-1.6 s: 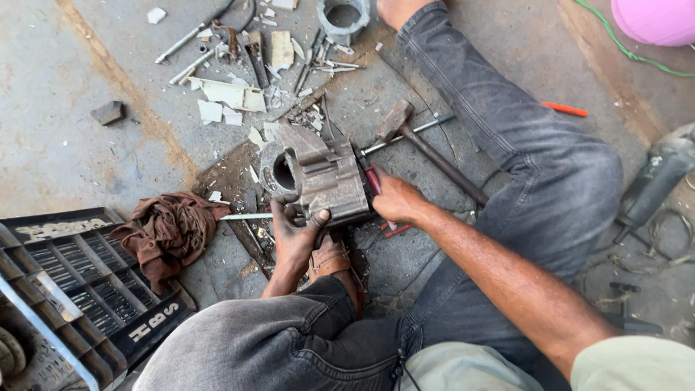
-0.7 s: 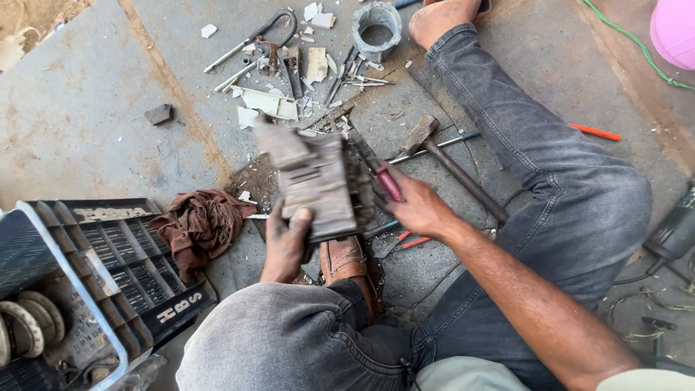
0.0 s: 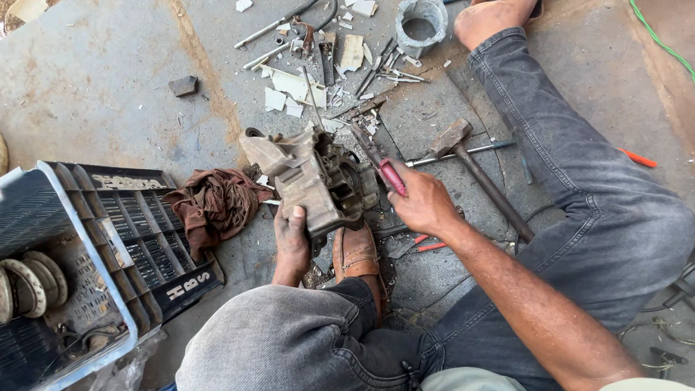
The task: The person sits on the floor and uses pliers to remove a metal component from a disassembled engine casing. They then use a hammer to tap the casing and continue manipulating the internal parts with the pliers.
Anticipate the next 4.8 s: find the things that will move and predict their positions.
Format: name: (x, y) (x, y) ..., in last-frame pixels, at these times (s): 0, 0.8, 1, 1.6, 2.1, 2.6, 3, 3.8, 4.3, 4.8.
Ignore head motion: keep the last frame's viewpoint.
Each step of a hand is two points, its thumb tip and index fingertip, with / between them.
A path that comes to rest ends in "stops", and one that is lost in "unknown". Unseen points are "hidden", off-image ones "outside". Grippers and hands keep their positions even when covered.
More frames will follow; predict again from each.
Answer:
grey metal engine casing: (313, 182) (327, 179) (307, 183) (320, 177) (310, 175) (312, 162) (325, 167) (312, 160) (324, 154) (329, 157)
red-handled pliers: (381, 164) (383, 168) (361, 170) (373, 162) (359, 157) (356, 145) (369, 158) (388, 161) (416, 157) (399, 189)
left hand: (297, 210)/(303, 193) (328, 208)/(308, 191) (314, 210)/(294, 194) (320, 201)/(304, 188) (292, 197)/(284, 188) (265, 174)/(283, 173) (303, 176)/(283, 155) (269, 179)/(270, 150) (288, 147)/(304, 122) (301, 155)/(277, 127)
right hand: (392, 195)/(387, 163) (394, 211)/(381, 149) (383, 212)/(372, 151) (392, 193)/(374, 140) (378, 180)/(370, 148) (378, 162)/(372, 129) (389, 168)/(383, 139) (401, 184)/(403, 160) (415, 181)/(421, 153) (397, 216)/(392, 206)

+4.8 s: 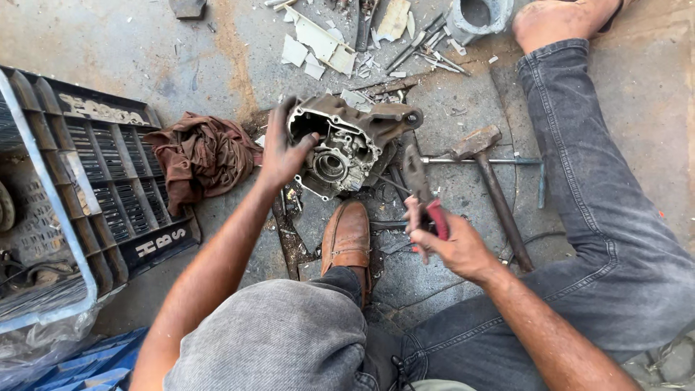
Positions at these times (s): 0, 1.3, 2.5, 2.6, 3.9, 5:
red-handled pliers: (421, 203) (366, 206) (376, 201) (375, 201) (377, 205) (362, 215)
left hand: (316, 135)/(295, 95) (327, 130)/(282, 101) (327, 139)/(302, 109) (328, 139)/(304, 108) (334, 176)/(357, 144) (333, 183)/(361, 144)
right hand: (413, 234)/(407, 219) (362, 222)/(349, 221) (377, 234)/(378, 233) (375, 235)/(375, 233) (379, 242)/(379, 235) (350, 249)/(353, 246)

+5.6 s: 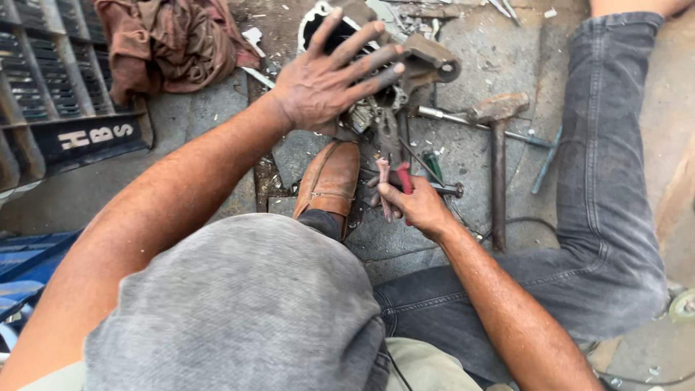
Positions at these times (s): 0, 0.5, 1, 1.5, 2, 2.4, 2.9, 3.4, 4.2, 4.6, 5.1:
red-handled pliers: (393, 163) (390, 160) (379, 153) (373, 153) (372, 154) (370, 155) (376, 156) (394, 152) (396, 152) (382, 153) (372, 156)
left hand: (338, 124)/(404, 67) (337, 124)/(407, 71) (340, 113)/(407, 70) (338, 120)/(410, 70) (337, 126)/(409, 67) (329, 133)/(408, 69) (329, 122)/(404, 70) (326, 115)/(402, 67) (325, 125)/(409, 67) (328, 128)/(409, 66) (333, 122)/(412, 67)
right hand: (381, 186)/(374, 186) (384, 182)/(374, 185) (372, 171)/(356, 168) (366, 166)/(347, 170) (368, 165)/(347, 160) (359, 178)/(351, 164) (357, 175)/(357, 177) (380, 190)/(383, 184) (379, 191)/(387, 182) (363, 187)/(370, 178) (346, 186)/(355, 175)

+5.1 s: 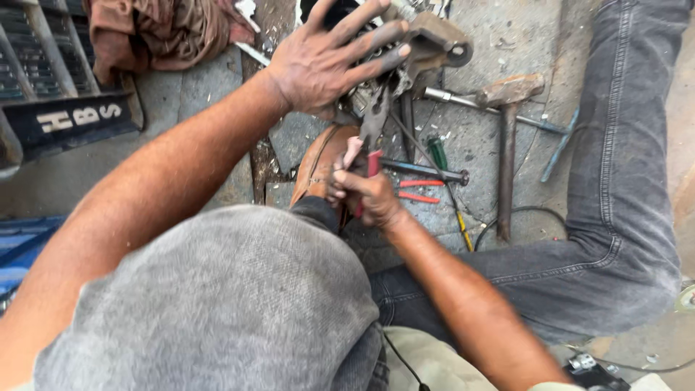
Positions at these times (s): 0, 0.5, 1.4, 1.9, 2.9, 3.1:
red-handled pliers: (366, 148) (370, 154) (400, 184) (389, 152) (381, 146) (382, 146)
right hand: (338, 179)/(349, 167) (345, 184)/(355, 177) (372, 218)/(381, 211) (374, 174)/(365, 165) (368, 163)/(358, 158) (370, 161)/(359, 159)

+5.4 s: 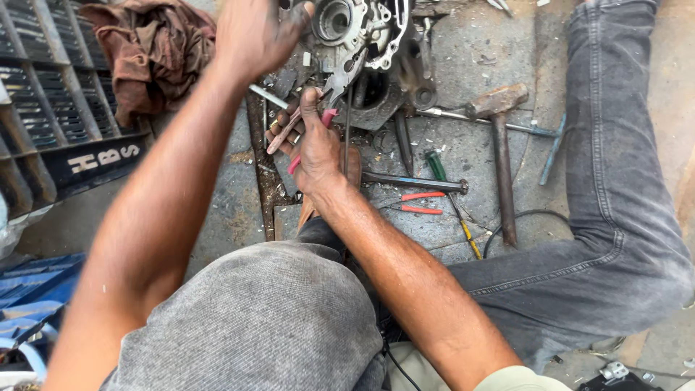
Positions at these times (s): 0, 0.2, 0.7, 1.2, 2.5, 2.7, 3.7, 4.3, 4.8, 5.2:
grey metal engine casing: (367, 46) (359, 50) (352, 42) stops
red-handled pliers: (324, 105) (320, 105) (324, 101) (317, 99) (316, 99) (318, 99) (325, 95) (326, 100) (320, 103) (321, 91)
steel chisel with blue paint: (413, 182) (413, 182) (413, 182) (413, 182) (413, 182) (413, 182) (472, 279) (458, 227) (381, 133) (389, 160)
left hand: (306, 11)/outside (288, 98)/(271, 58) (304, 156)/(290, 86) (308, 133)/(292, 79) (308, 116)/(293, 99) (307, 115)/(295, 101) (308, 121)/(295, 104) (309, 123)/(296, 105) (307, 122)/(294, 108) (308, 116)/(291, 99)
right hand: (312, 94)/(292, 112) (309, 101)/(285, 111) (320, 100)/(287, 104) (350, 204)/(337, 178) (511, 156)/(481, 147) (465, 169)/(474, 156) (510, 235)/(513, 229) (514, 187)/(511, 173) (491, 164)/(469, 133) (509, 170)/(493, 148)

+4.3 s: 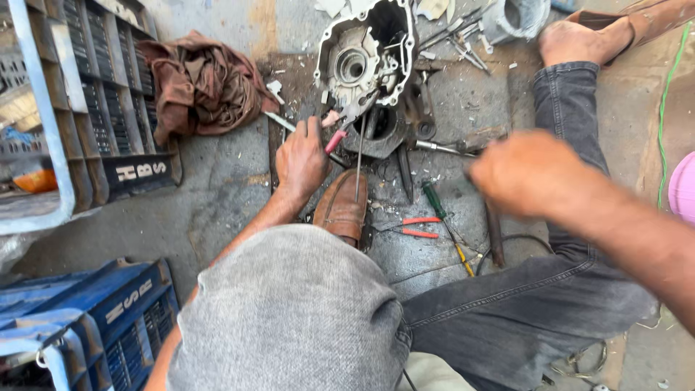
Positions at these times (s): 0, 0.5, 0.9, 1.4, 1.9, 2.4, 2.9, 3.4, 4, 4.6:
red-handled pliers: (340, 124) (335, 126) (337, 116) (321, 114) (317, 126) (329, 119) (323, 116) (321, 116) (324, 117) (326, 120)
steel chisel with blue paint: (474, 172) (422, 117) (430, 141) (441, 170) (424, 210) (420, 216) (425, 218) (426, 215) (430, 197) (419, 210)
left hand: (324, 143)/(315, 127) (322, 141)/(313, 129) (323, 136)/(311, 122) (309, 142)/(304, 108) (308, 163)/(316, 138) (326, 169)/(322, 126) (309, 160)/(315, 111) (317, 137)/(302, 110) (318, 141)/(301, 130) (316, 158)/(303, 130)
right hand: (498, 188)/(494, 179) (479, 170)/(460, 147) (493, 174)/(479, 159) (471, 196)/(453, 168) (443, 232)/(431, 207) (435, 236)/(425, 211) (438, 237)/(429, 216) (447, 244)/(441, 217) (425, 215)/(413, 219) (398, 197)/(403, 213)

